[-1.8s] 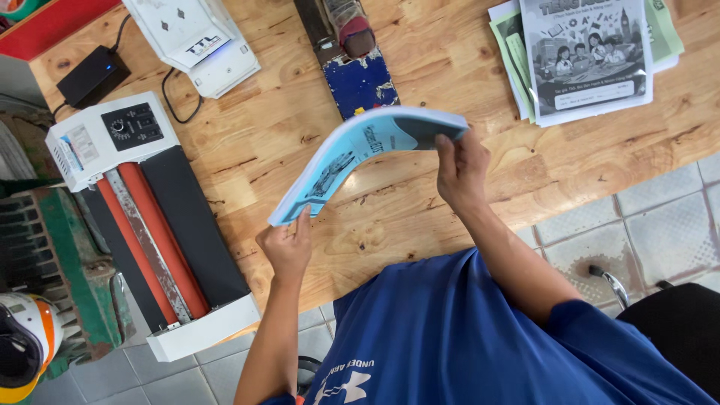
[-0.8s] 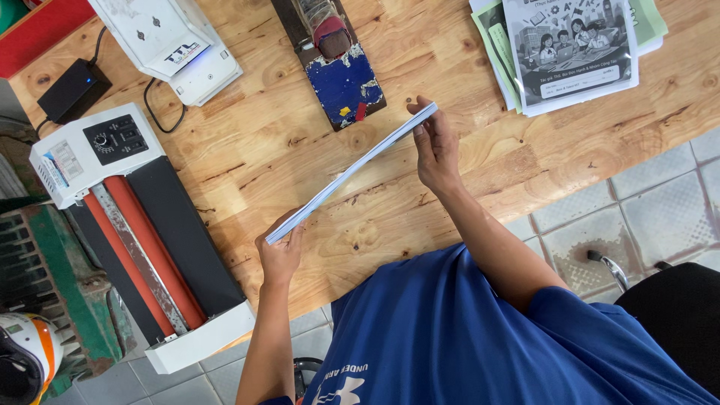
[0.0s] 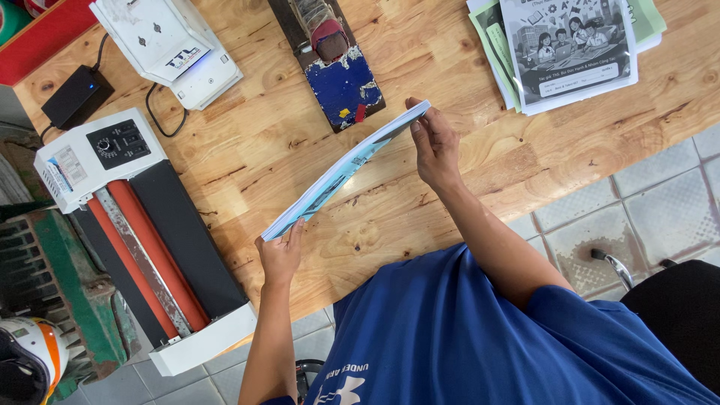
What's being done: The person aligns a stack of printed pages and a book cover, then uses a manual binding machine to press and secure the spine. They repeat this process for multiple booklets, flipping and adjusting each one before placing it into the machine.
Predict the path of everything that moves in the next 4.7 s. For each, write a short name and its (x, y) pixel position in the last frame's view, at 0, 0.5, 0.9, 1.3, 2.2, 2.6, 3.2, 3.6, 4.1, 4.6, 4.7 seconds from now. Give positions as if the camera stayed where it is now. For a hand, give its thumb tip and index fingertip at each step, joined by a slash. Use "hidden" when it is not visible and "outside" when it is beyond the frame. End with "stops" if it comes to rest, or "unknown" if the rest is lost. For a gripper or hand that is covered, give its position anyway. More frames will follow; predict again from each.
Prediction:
blue Hackers IELTS booklet: (347, 170) (349, 171) (351, 173) (345, 171) (351, 176) (353, 173) (319, 136) (318, 125) (314, 126) stops
binding stapler lever with red tip: (321, 21) (321, 21) (321, 21) (321, 21) (321, 21) (321, 21) (321, 21) (321, 21) (321, 21) (321, 21) (325, 43)
left hand: (301, 219)/(297, 214) (305, 224)/(302, 217) (304, 224)/(299, 215) (290, 227)/(291, 231) (293, 216)/(297, 210) (291, 208)/(294, 205) (265, 168)/(266, 172) (264, 157)/(266, 160) (263, 159)/(265, 162) (264, 155)/(268, 155) (263, 153)/(266, 154)
right hand: (414, 122)/(411, 103) (412, 120)/(410, 99) (412, 121)/(409, 103) (421, 130)/(415, 122) (424, 134)/(419, 132) (425, 130)/(421, 130) (375, 85)/(382, 79) (376, 76)/(377, 68) outside (285, 8)/(285, 33) (293, 28)/(293, 39)

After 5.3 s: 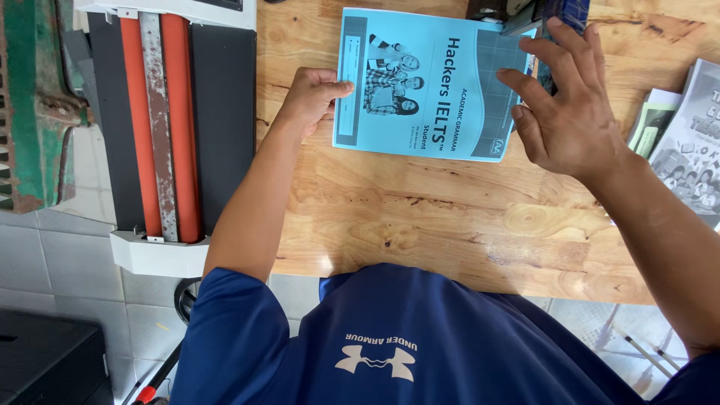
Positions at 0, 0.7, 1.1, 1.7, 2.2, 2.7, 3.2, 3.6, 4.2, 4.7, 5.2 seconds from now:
blue Hackers IELTS booklet: (430, 85) (427, 84) (431, 91) (438, 87) (450, 106) (441, 157) (452, 181) (464, 302) (484, 366) (501, 204) (519, 207)
binding stapler lever with red tip: (566, 28) (554, 37) (622, 26) stops
left hand: (352, 86)/(353, 88) (354, 88)/(357, 90) (353, 92)/(355, 92) (358, 93)/(360, 93) (362, 100)/(362, 104) (361, 155)/(363, 154) (351, 186)/(345, 177) (319, 260)/(317, 231) (300, 285)/(308, 246) (408, 211)/(410, 203) (440, 211)/(440, 214)
right hand: (517, 111)/(504, 82) (494, 114)/(481, 95) (685, 27)/outside (515, 135)/(527, 126) (536, 145)/(538, 138) (505, 198)/(506, 181) (527, 219)/(538, 211) (598, 322)/(614, 305) (649, 369)/(665, 351) (570, 241)/(573, 224) (544, 256)/(537, 233)

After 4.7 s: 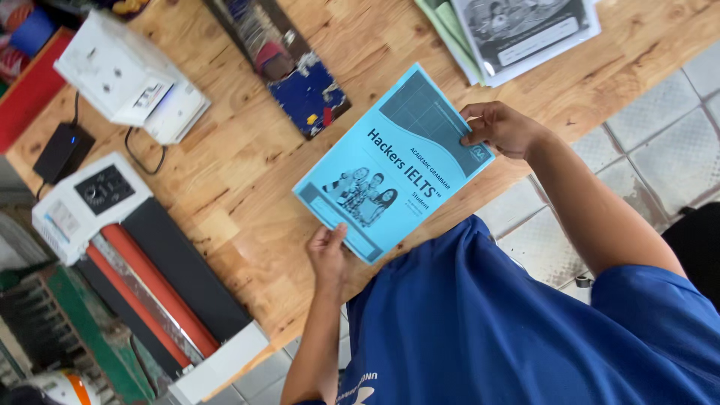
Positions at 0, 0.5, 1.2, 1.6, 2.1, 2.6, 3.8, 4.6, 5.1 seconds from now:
blue Hackers IELTS booklet: (394, 164) (420, 152) (433, 145) (448, 149) (430, 112) (427, 107) (416, 172) (388, 170) (375, 168)
left hand: (342, 225)/(341, 219) (375, 204)/(379, 207) (482, 151)/(466, 143) (437, 122)/(427, 128) (377, 42)/(364, 52) (360, 42)/(349, 51) (369, 220)/(361, 221) (341, 206)/(346, 205) (332, 221)/(317, 206)
right hand: (465, 141)/(455, 129) (467, 167)/(451, 156) (456, 190)/(456, 151) (472, 161)/(472, 146) (481, 153)/(482, 137) (484, 148)/(483, 132) (449, 183)/(439, 175) (464, 123)/(440, 135) (435, 157)/(433, 131)

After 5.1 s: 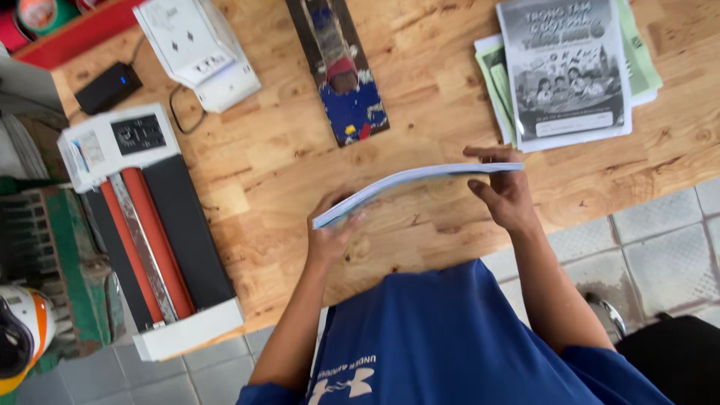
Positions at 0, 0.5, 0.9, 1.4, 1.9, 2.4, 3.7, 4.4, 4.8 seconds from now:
blue Hackers IELTS booklet: (414, 177) (414, 178) (416, 182) (415, 188) (391, 182) (400, 180) (384, 193) (398, 211) (385, 175)
left hand: (358, 214)/(348, 196) (361, 206)/(360, 196) (361, 207)/(362, 195) (356, 212)/(352, 203) (358, 211)/(356, 206) (413, 233)/(373, 197) (441, 257)/(430, 125) (316, 215)/(311, 215) (309, 208)/(308, 203)
right hand: (474, 184)/(479, 159) (470, 175)/(473, 163) (516, 167)/(536, 104) (403, 193)/(394, 185) (431, 187)/(430, 183) (394, 254)/(423, 186) (382, 230)/(436, 163) (481, 196)/(484, 163) (459, 173)/(459, 165)

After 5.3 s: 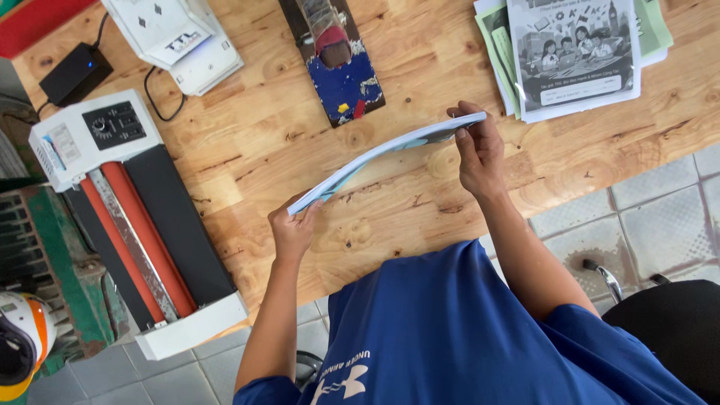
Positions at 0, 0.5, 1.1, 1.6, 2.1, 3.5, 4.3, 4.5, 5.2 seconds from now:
blue Hackers IELTS booklet: (382, 151) (385, 161) (381, 161) (378, 155) (374, 139) (391, 117) (399, 129) (406, 153) (407, 156)
left hand: (320, 201)/(316, 192) (324, 207)/(321, 199) (325, 209)/(322, 202) (323, 204)/(318, 197) (312, 191)/(303, 185) (330, 154)/(331, 158) (335, 174)/(331, 172) (342, 191)/(336, 182) (333, 195)/(329, 187)
right hand: (459, 131)/(461, 107) (456, 115)/(454, 92) (445, 112)/(449, 85) (449, 108)/(444, 92) (458, 114)/(457, 103) (459, 75)/(455, 77) (469, 127)/(478, 117) (468, 151)/(474, 136) (475, 139)/(473, 131)

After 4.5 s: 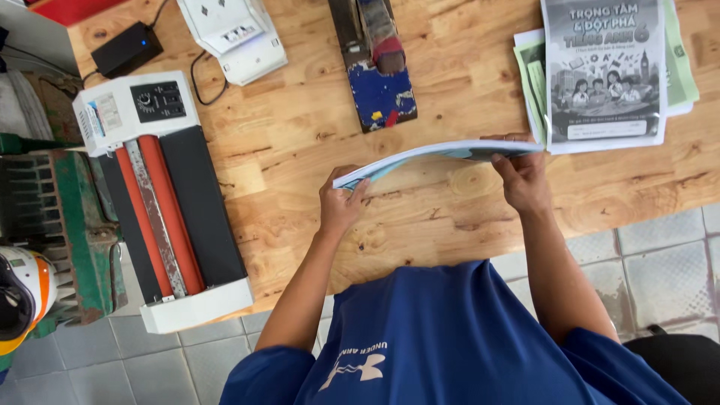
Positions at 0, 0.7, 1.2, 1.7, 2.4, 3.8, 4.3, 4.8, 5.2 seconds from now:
blue Hackers IELTS booklet: (436, 152) (436, 155) (427, 166) (437, 137) (448, 140) (447, 162) (434, 167) (431, 172) (426, 170)
left hand: (368, 179)/(364, 170) (359, 182)/(355, 174) (349, 180)/(344, 188) (360, 154)/(357, 163) (366, 170)/(361, 157) (367, 187)/(364, 180) (352, 179)/(352, 182) (355, 178)/(353, 188) (355, 177)/(353, 188)
right hand: (496, 158)/(505, 144) (504, 149)/(504, 140) (510, 145)/(504, 127) (508, 113)/(507, 114) (505, 142)/(509, 131) (500, 159)/(500, 151) (519, 156)/(514, 144) (504, 157)/(498, 148) (496, 155)/(489, 151)

